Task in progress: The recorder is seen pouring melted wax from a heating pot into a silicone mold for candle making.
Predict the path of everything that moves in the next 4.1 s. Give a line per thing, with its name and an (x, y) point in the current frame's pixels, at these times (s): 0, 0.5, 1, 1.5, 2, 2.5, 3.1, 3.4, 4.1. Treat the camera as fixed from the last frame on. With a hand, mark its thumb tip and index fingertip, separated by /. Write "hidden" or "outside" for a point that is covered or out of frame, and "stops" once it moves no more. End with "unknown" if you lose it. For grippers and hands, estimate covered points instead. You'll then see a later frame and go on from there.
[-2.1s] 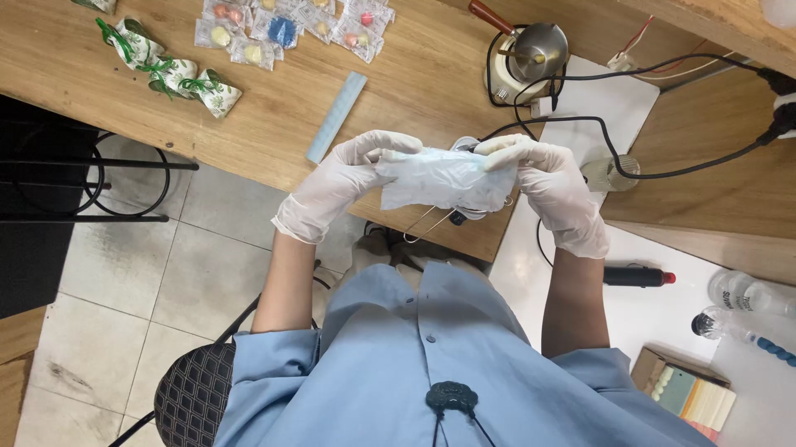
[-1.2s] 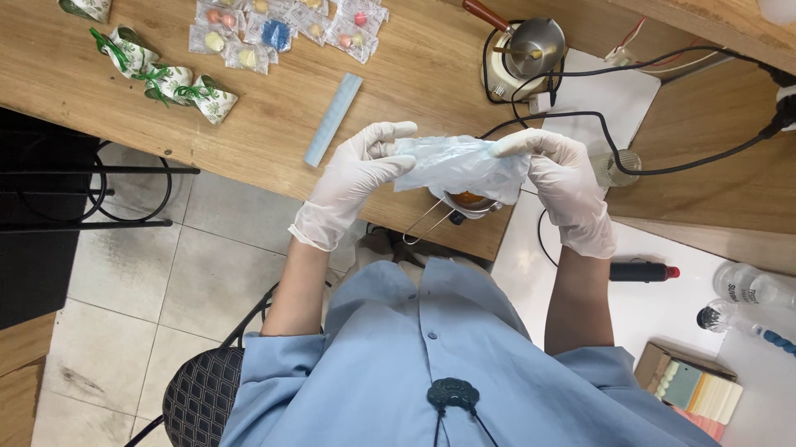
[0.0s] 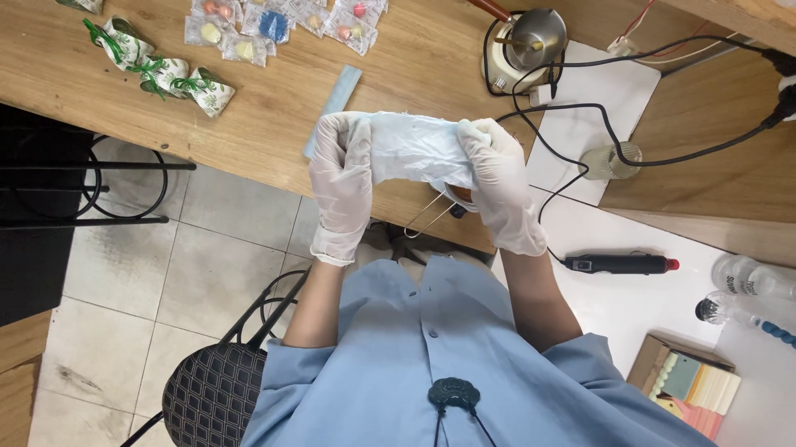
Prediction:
white-blue paper tissue: (417, 149) (429, 154) (452, 188) (460, 206) (506, 158) (464, 198) (415, 165) (424, 186) (401, 173)
left hand: (363, 127)/(363, 131) (359, 128)/(367, 137) (382, 141)/(346, 96) (456, 220)/(458, 217) (407, 256)/(419, 237) (449, 204)/(465, 180) (413, 193)/(408, 144) (421, 218)/(416, 161) (403, 195)/(398, 161)
right hand: (463, 126)/(459, 135) (484, 116)/(492, 121) (465, 154)/(474, 146) (466, 149)/(467, 137) (520, 112)/(535, 105) (456, 148)/(457, 133) (451, 139)/(434, 142) (435, 154)/(440, 166) (416, 166)/(415, 175)

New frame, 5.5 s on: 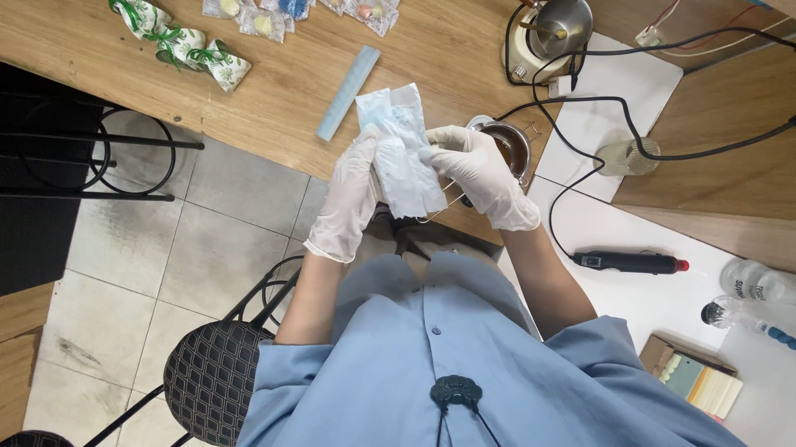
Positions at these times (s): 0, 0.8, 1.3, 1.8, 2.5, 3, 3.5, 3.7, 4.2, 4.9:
white-blue paper tissue: (400, 150) (421, 189) (415, 181) (417, 169) (414, 170) (411, 164) (414, 152) (413, 149) (417, 141) (409, 125)
left hand: (371, 132)/(389, 127) (390, 166)/(405, 172) (390, 163)/(401, 164) (388, 162)/(399, 134) (386, 154)/(400, 138) (391, 146)/(401, 133) (388, 141)/(404, 129) (387, 141)/(403, 126) (395, 132)/(404, 112) (373, 124)/(394, 123)
right hand: (424, 156)/(421, 144) (445, 165)/(427, 163) (449, 169)/(431, 164) (444, 166)/(432, 122) (461, 133)/(456, 103) (397, 189)/(413, 150) (419, 178)/(417, 167) (415, 185)/(414, 173) (421, 188)/(416, 173) (410, 214)/(402, 169)

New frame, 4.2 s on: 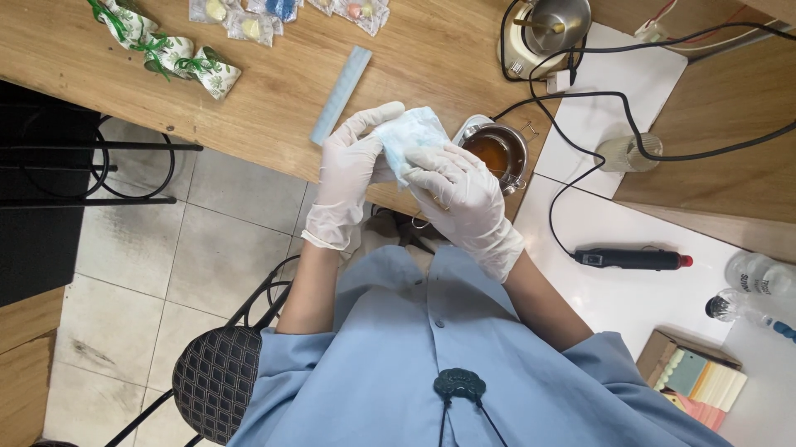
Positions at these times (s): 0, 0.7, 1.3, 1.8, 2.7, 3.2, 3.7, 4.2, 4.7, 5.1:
white-blue paper tissue: (410, 139) (401, 123) (412, 153) (422, 148) (412, 149) (407, 148) (408, 171) (418, 177) (422, 151) (424, 153)
left hand: (387, 131)/(397, 110) (365, 123)/(386, 121) (383, 134)/(386, 123) (392, 131)/(399, 124) (374, 129)/(392, 134) (392, 150)/(402, 152) (385, 163)/(404, 154) (376, 174)/(396, 181) (419, 166)/(396, 168) (399, 165)/(398, 134)
right hand: (415, 187)/(410, 173) (406, 214)/(396, 169) (415, 117)/(411, 131) (455, 105)/(448, 133) (439, 141)/(436, 135) (429, 153)/(424, 143) (446, 160)/(430, 152) (461, 172)/(455, 180) (414, 161)/(410, 153) (446, 137)/(442, 132)

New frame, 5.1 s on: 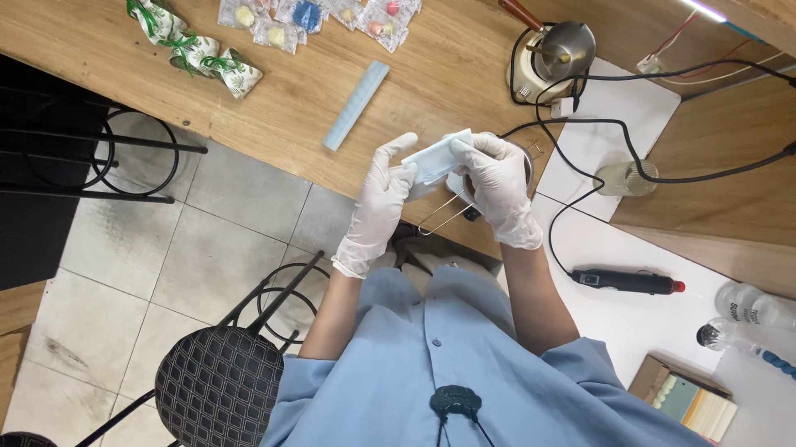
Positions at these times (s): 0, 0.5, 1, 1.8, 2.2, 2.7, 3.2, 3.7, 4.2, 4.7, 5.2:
white-blue paper tissue: (435, 160) (422, 164) (418, 173) (425, 160) (421, 154) (425, 171) (428, 177) (427, 169) (433, 174) (439, 180) (439, 186)
left hand: (411, 170)/(411, 140) (405, 151)/(426, 148) (411, 159)/(427, 158) (411, 153)/(430, 144) (405, 154)/(417, 143) (419, 171)/(423, 162) (429, 169)/(434, 160) (420, 165)/(426, 148) (428, 177)/(430, 161) (417, 175)/(429, 169) (428, 178)/(432, 187)
right hand: (457, 147)/(454, 142) (426, 201)/(416, 189) (429, 173)/(427, 159) (415, 164)/(427, 131) (421, 152)/(426, 138) (429, 159)/(437, 159) (431, 155)/(441, 155) (438, 171)/(431, 160) (444, 175)/(437, 167) (456, 174)/(452, 171) (449, 192)/(442, 188)

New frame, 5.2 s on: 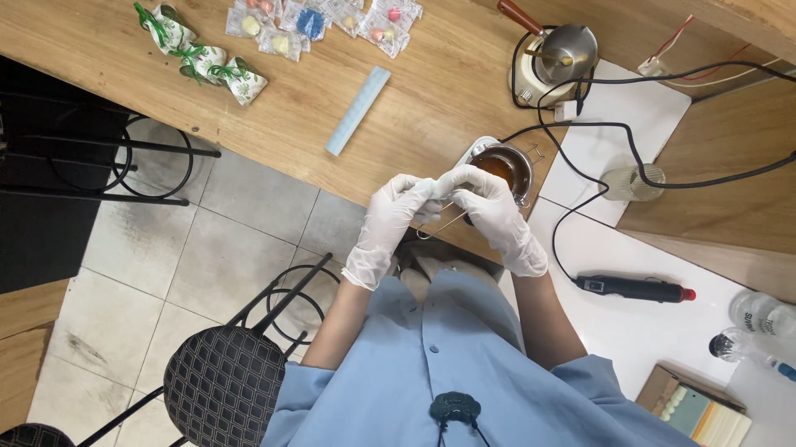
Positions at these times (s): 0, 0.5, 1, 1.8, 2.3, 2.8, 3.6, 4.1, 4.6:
white-blue paper tissue: (438, 190) (431, 189) (430, 193) (448, 194) (476, 178) (467, 175) (415, 122) stops
long light blue silicone mold: (358, 110) (358, 110) (358, 110) (358, 110) (358, 110) (392, 98) (344, 120) (367, 115) (397, 83)
left hand: (427, 183)/(432, 191) (417, 187)/(425, 190) (425, 185)/(426, 200) (442, 172)/(446, 197) (419, 143)/(410, 148) (384, 143)/(366, 115) (351, 151)/(336, 145) (378, 134)/(361, 125) (401, 105)/(387, 87)
right hand: (449, 197)/(441, 192) (431, 183)/(436, 190) (431, 191)/(433, 200) (459, 183)/(450, 199) (490, 178)/(486, 182) (470, 181)/(475, 172) (418, 115)/(419, 114) (419, 118)/(422, 116) (422, 123)/(424, 122)

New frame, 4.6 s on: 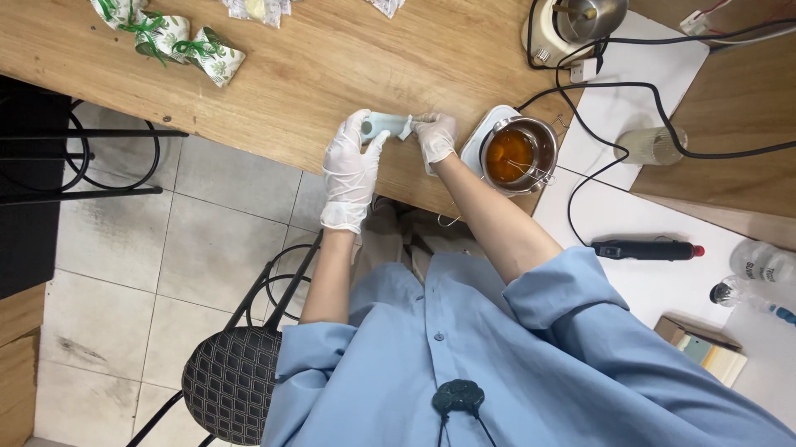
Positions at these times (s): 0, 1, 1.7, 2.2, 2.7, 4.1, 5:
long light blue silicone mold: (381, 125) (398, 118) (406, 122) (414, 143) (429, 141) (474, 130) (496, 166)
left hand: (386, 134)/(366, 111) (402, 127)/(383, 102) (412, 131)/(395, 107) (422, 133)/(408, 125) (428, 138)/(421, 121) (462, 131)/(453, 122) (476, 166)/(472, 143)
right hand: (411, 125)/(413, 122) (415, 129)/(418, 127) (414, 126)/(418, 128) (445, 145)/(435, 143) (417, 274)/(405, 270) (431, 146)/(414, 130) (380, 244)/(371, 224)

